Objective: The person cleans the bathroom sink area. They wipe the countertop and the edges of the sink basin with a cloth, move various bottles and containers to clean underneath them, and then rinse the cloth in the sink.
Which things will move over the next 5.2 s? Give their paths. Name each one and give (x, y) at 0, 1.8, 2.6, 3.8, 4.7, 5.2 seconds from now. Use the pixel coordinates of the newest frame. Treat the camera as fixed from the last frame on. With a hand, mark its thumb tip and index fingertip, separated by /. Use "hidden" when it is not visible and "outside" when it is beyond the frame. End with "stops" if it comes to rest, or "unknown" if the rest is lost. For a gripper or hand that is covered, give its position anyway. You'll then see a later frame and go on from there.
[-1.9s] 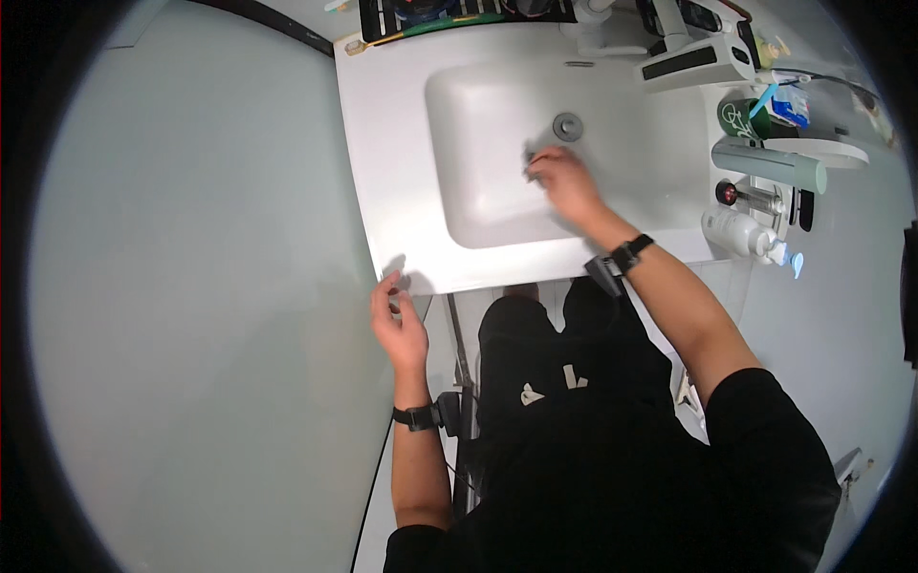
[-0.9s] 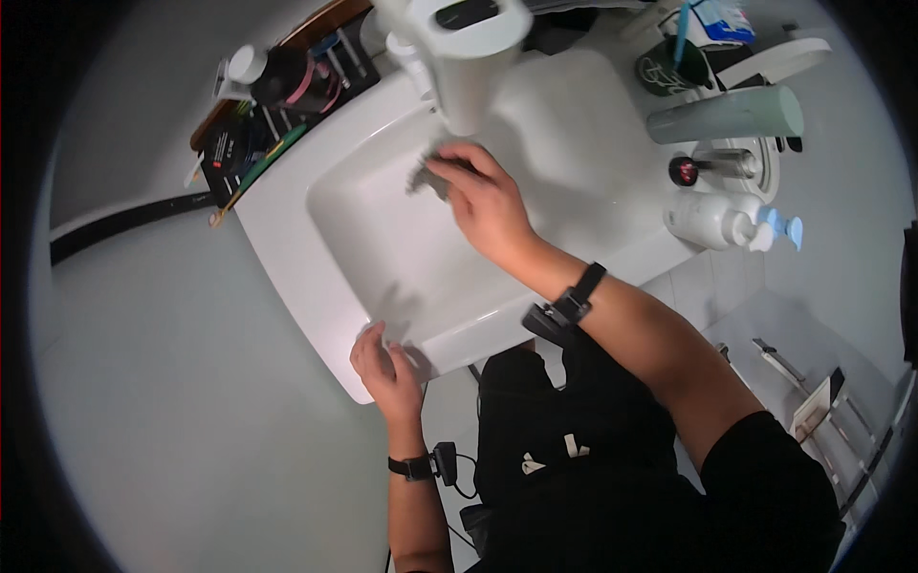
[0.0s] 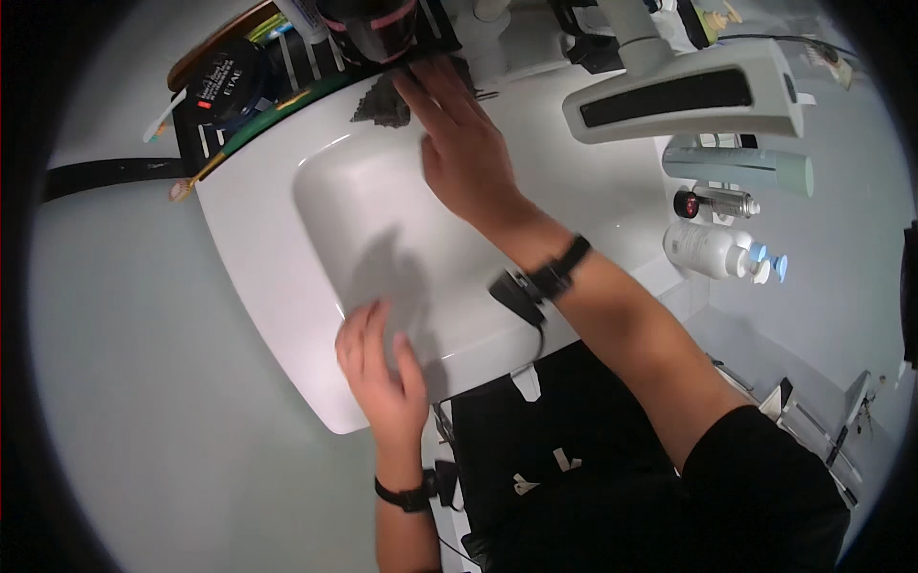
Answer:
small gray cleaning cloth: (406, 92) (442, 90) (260, 172) (259, 129) (317, 124) (288, 143)
left hand: (403, 333)/(390, 299) (455, 111)/(434, 73) (315, 143)/(279, 131) (307, 118)/(286, 105) (350, 149)/(324, 108) (314, 143)/(299, 140)
right hand: (433, 133)/(409, 94) (605, 284)/(602, 268) stops

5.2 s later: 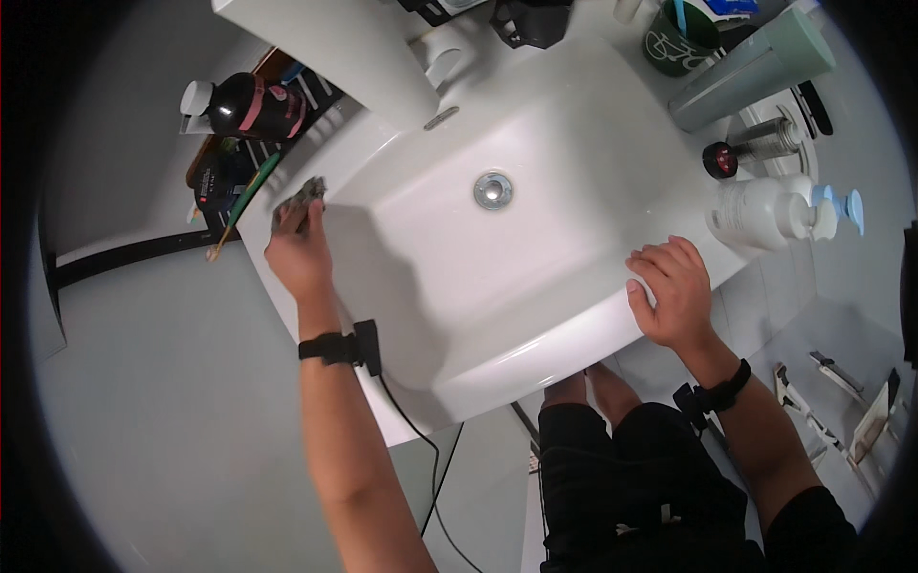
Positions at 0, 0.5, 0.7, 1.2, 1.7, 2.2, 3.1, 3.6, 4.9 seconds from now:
small gray cleaning cloth: (298, 205) (381, 139) (425, 108) (402, 118) (410, 116) (416, 110) (358, 157) (307, 174) (339, 284)
left hand: (318, 200)/(310, 200) (380, 146)/(375, 135) (415, 125)/(409, 110) (427, 130)/(405, 111) (436, 129)/(411, 109) (446, 138)/(421, 106) (418, 142)/(392, 122) (336, 182)/(319, 171) (376, 290)/(362, 275)

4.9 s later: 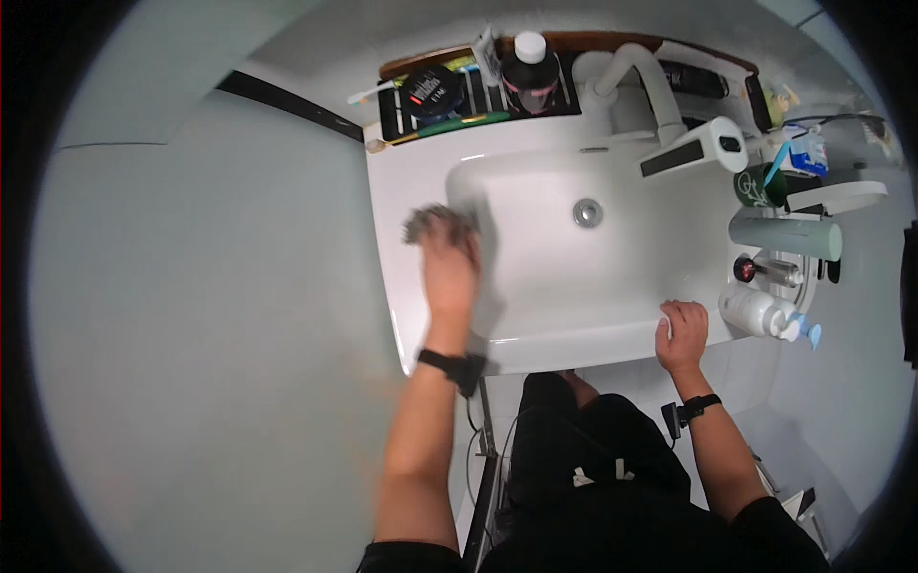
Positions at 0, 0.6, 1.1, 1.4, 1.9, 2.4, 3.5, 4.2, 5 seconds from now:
small gray cleaning cloth: (438, 223) (616, 260) (628, 209) (616, 203) (616, 213) (588, 190) (608, 195) (594, 197) (595, 193)
left hand: (470, 243)/(460, 225) (585, 268)/(578, 245) (533, 280)/(512, 264) (557, 286)/(550, 271) (582, 231)/(574, 216) (552, 191)/(550, 189) (588, 193)/(593, 191) (568, 201)/(560, 199) (586, 208)/(576, 193)
right hand: (663, 321)/(666, 308) (643, 247)/(635, 228) (638, 176)/(644, 153) (609, 167)/(613, 162) (622, 194)/(619, 181) (628, 170)/(629, 172) (615, 166)/(620, 170) (638, 167)/(628, 174) (602, 183)/(594, 176)

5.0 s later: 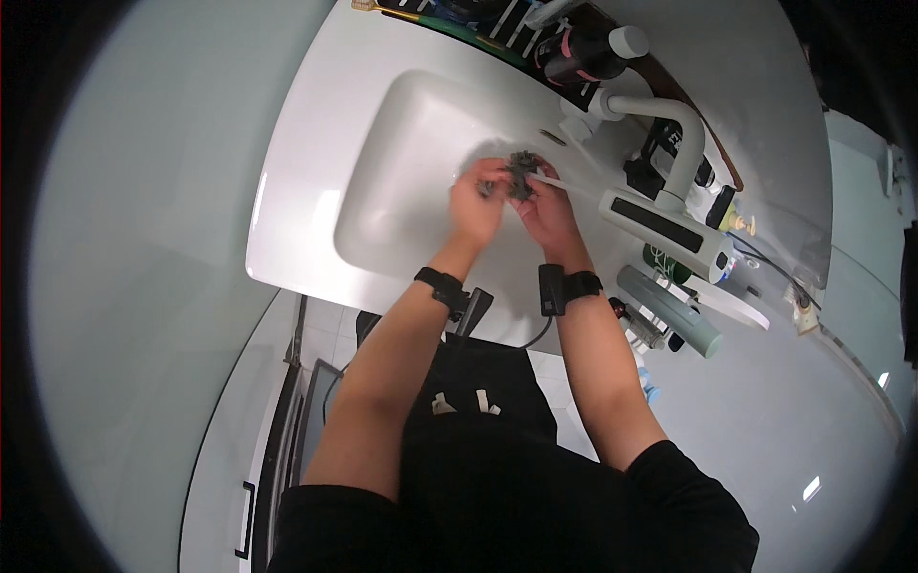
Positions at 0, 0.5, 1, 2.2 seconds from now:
small gray cleaning cloth: (519, 173) (524, 182) (526, 177) (534, 186)
left hand: (503, 182)/(502, 163) (468, 178)/(475, 176) (516, 157)/(533, 152) (526, 160)/(533, 172)
right hand: (532, 168)/(526, 157) (531, 153)/(520, 154) (552, 185)/(558, 171) (602, 160)/(583, 164)

